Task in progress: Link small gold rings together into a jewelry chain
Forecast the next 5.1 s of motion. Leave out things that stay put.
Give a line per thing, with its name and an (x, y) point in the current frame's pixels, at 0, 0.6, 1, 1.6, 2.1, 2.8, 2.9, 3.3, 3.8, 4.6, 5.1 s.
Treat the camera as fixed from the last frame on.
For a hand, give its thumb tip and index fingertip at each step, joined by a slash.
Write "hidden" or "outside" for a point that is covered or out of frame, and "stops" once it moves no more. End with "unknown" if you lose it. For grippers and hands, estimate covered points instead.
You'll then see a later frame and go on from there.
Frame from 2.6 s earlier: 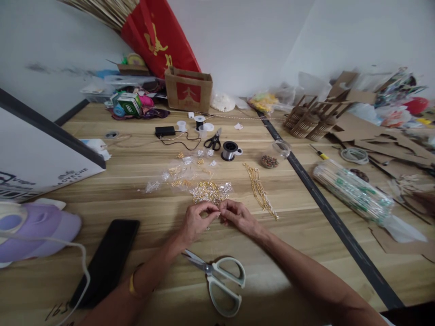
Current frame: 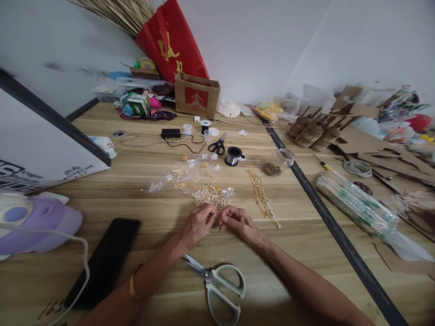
left hand: (214, 214)/(216, 220) (221, 217)/(225, 216) (221, 221)/(222, 221) (221, 219)/(222, 222) (223, 224)/(220, 225) (222, 217)/(220, 220) (221, 214)/(218, 215) (224, 216)/(220, 216) (221, 219)/(222, 216) (223, 218)/(222, 217) (223, 217)/(218, 217)
right hand: (223, 218)/(222, 222) (231, 212)/(232, 216) (229, 216)/(229, 220) (230, 216)/(229, 221) (228, 219)/(229, 223) (234, 206)/(230, 208) (236, 204)/(234, 199) (221, 221)/(221, 216) (224, 219)/(224, 220) stops

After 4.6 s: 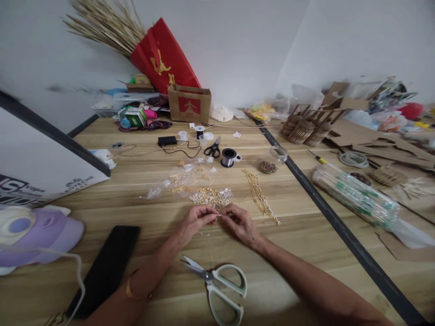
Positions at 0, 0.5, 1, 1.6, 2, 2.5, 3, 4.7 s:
small gold ring chain piece: (219, 215) (218, 214) (217, 211) (217, 211) (217, 212) (216, 212) (215, 210) (194, 197)
left hand: (219, 216)/(218, 216) (219, 216)/(215, 216) (216, 214)/(214, 212) (215, 212)/(215, 212) (215, 212)/(214, 213) (217, 217)/(218, 211) (213, 212)/(212, 210) (197, 197)/(194, 197)
right hand: (222, 217)/(221, 219) (222, 218)/(220, 217) (224, 216)/(221, 218) (224, 216)/(221, 218) (224, 217)/(221, 219) (224, 217)/(222, 219) (225, 215)/(224, 219) (218, 302)/(206, 284)

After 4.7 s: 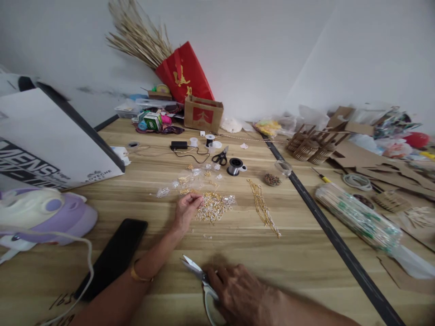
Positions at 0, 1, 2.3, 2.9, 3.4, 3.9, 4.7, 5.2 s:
white-handled scissors: (211, 285) (228, 220) (226, 222) (226, 223) (227, 220) (228, 218) (230, 221) (230, 221)
right hand: (217, 302)/(208, 283) (234, 223)/(218, 214) (222, 230)/(215, 222) (222, 227)/(214, 220) (222, 225)/(216, 219) (225, 223)/(218, 217) (229, 228)/(219, 219) (230, 228)/(218, 219)

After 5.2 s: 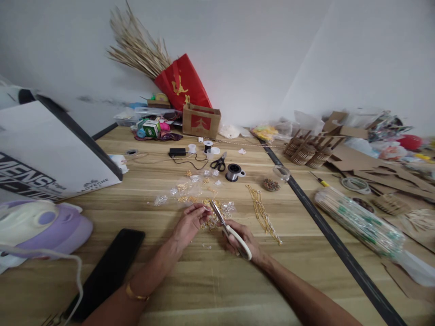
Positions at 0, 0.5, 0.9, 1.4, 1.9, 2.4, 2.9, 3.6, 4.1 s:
white-handled scissors: (230, 230) (220, 284) (220, 296) stops
small gold ring chain piece: (207, 210) (205, 207) (215, 215) (222, 226) (223, 222) (222, 224) (222, 234) (213, 245) (211, 240)
left hand: (205, 210)/(204, 207) (202, 207)/(201, 205) (215, 217)/(213, 215) (223, 225)/(221, 224) (218, 228)/(220, 226) (216, 226)/(217, 227) (211, 238)/(215, 242) (203, 244)/(204, 249) (200, 240)/(202, 244)
right hand: (229, 238)/(217, 228) (227, 294)/(220, 279) (221, 266)/(225, 263) (223, 234)/(224, 232) (231, 222)/(232, 226) (236, 225)/(232, 227) (237, 232)/(236, 234) (228, 243)/(229, 245) (230, 240)/(229, 243)

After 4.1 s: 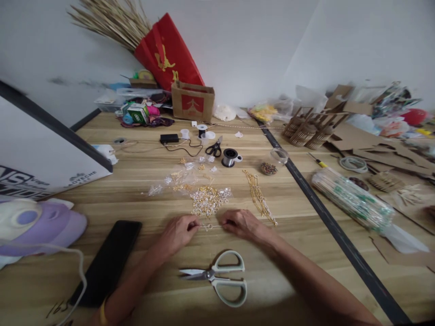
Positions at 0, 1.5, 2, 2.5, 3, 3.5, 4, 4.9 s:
left hand: (196, 227)/(198, 231) (195, 241)/(199, 245) (198, 240)/(201, 244) (204, 248)/(216, 239) stops
right hand: (225, 225)/(225, 228) (235, 245)/(228, 246) (235, 246)/(234, 247) (235, 252)/(234, 244) (239, 251)/(233, 242) (237, 253)/(227, 241) (239, 254)/(225, 238) (228, 236)/(231, 231)

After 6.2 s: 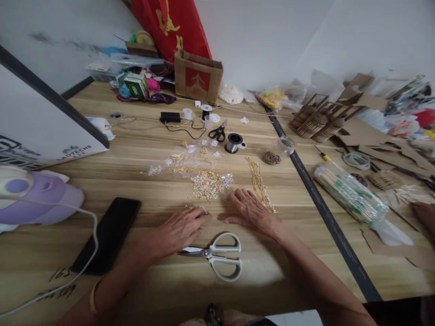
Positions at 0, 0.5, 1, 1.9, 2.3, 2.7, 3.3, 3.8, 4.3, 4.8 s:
left hand: (201, 228)/(212, 223) (195, 226)/(198, 228) (196, 230)/(202, 217) (198, 233)/(200, 215) (198, 234)/(202, 215) (196, 226)/(200, 215) (200, 205)/(202, 210) (199, 194)/(199, 198) (197, 193)/(200, 193) (196, 193)/(200, 192)
right hand: (224, 222)/(231, 205) (226, 251)/(219, 217) (227, 248)/(221, 218) (227, 244)/(223, 214) (224, 245)/(221, 226) (219, 265)/(218, 250) (215, 248)/(212, 238) (216, 246)/(210, 236) (228, 222)/(226, 221) (230, 194)/(229, 196)

